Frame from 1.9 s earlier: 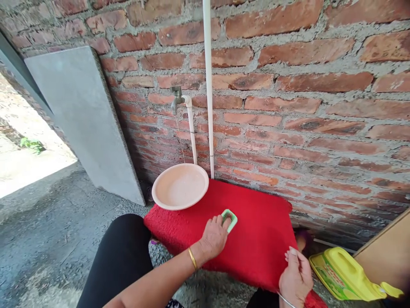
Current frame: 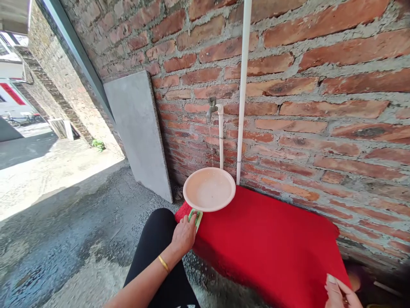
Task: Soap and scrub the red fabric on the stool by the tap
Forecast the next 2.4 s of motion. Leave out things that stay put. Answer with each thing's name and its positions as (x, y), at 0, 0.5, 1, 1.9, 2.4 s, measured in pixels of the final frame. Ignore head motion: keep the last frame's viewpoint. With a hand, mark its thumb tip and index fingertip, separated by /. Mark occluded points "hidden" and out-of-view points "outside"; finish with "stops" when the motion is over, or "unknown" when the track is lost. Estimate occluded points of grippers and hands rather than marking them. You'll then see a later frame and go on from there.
green scrub brush: (195, 218) (246, 258) (269, 280) (255, 234) (259, 237)
left hand: (193, 227)/(196, 215) (237, 269)/(246, 253) (258, 291)/(268, 272) (252, 244)/(256, 232) (254, 247)/(262, 236)

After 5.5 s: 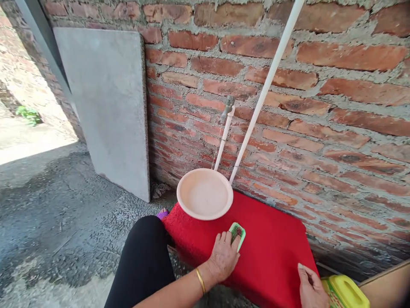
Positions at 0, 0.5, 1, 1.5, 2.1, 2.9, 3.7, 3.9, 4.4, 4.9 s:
green scrub brush: (236, 236) (231, 231) (228, 231) (232, 236) (231, 234) (246, 253) (279, 283) (258, 236) (276, 249) (287, 269)
left hand: (238, 256)/(239, 237) (231, 244)/(234, 232) (224, 242)/(229, 231) (228, 248)/(234, 238) (227, 246)/(233, 235) (238, 263)/(246, 254) (268, 289)/(280, 283) (254, 246)/(259, 237) (267, 254)/(275, 249) (275, 272)/(287, 268)
right hand: (299, 265)/(300, 267) (297, 263)/(296, 265) (297, 264)/(296, 266) (298, 264)/(295, 266) (298, 264)/(295, 266) (297, 264)/(295, 266) (314, 273)/(305, 272) (317, 275)/(306, 272) (322, 280)/(309, 273) (319, 279)/(308, 274)

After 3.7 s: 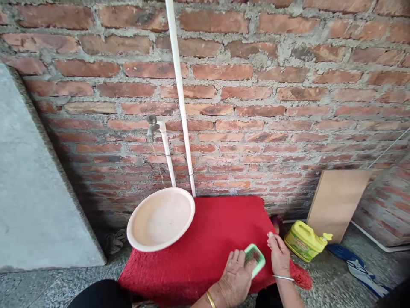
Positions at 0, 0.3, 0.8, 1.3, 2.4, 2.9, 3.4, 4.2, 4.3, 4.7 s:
green scrub brush: (253, 260) (228, 229) (244, 232) (256, 243) (212, 251) (206, 243) (205, 244) (199, 259) (199, 261) (207, 256)
left hand: (247, 272)/(254, 259) (227, 240)/(229, 229) (238, 241)/(243, 232) (248, 252)/(256, 243) (208, 246)/(208, 244) (198, 252)/(202, 241) (206, 259)/(203, 251) (196, 251)/(196, 253) (197, 252)/(196, 255) (194, 250)/(196, 248)

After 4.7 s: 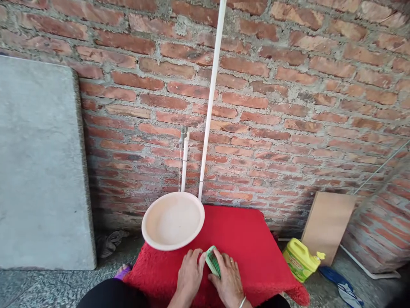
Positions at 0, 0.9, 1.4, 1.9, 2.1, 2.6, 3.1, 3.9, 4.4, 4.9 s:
green scrub brush: (214, 262) (238, 250) (263, 243) (208, 252) (242, 235) (213, 253) (255, 230) (225, 223) (236, 237) (211, 218)
left hand: (203, 254)/(203, 254) (193, 254)/(197, 248) (193, 254)/(198, 248) (189, 256)/(195, 248) stops
right hand: (214, 276)/(213, 251) (240, 257)/(242, 251) (261, 243)/(264, 244) (213, 255)/(213, 245) (243, 240)/(247, 237) (218, 258)/(218, 248) (254, 230)/(259, 231) (229, 228)/(231, 222) (238, 241)/(238, 235) (214, 220)/(215, 215)

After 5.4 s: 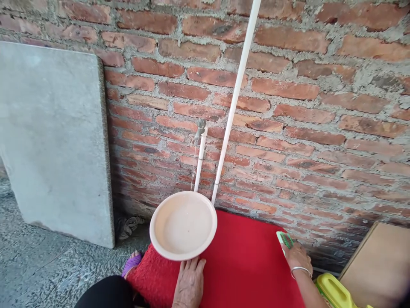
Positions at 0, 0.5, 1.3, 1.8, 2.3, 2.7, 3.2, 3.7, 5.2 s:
green scrub brush: (285, 243) (217, 265) (217, 250) (256, 252) (308, 297) (308, 300) (237, 274) (269, 258) (285, 278)
right hand: (284, 242)/(291, 244) (220, 271)/(218, 259) (217, 250)/(222, 247) (256, 251)/(261, 251) (306, 296)/(313, 297) (308, 302)/(313, 301) (241, 285)/(241, 273) (270, 261)/(275, 258) (284, 276)/(288, 278)

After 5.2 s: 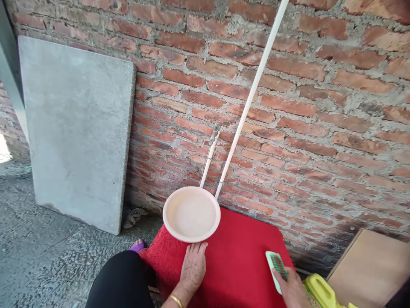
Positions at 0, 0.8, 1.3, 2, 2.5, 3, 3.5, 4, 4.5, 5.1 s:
green scrub brush: (277, 269) (254, 236) (244, 228) (232, 220) (274, 243) (242, 254) (228, 249) (257, 264) (211, 250) (282, 282)
right hand: (276, 266)/(280, 270) (253, 236)/(258, 236) unknown

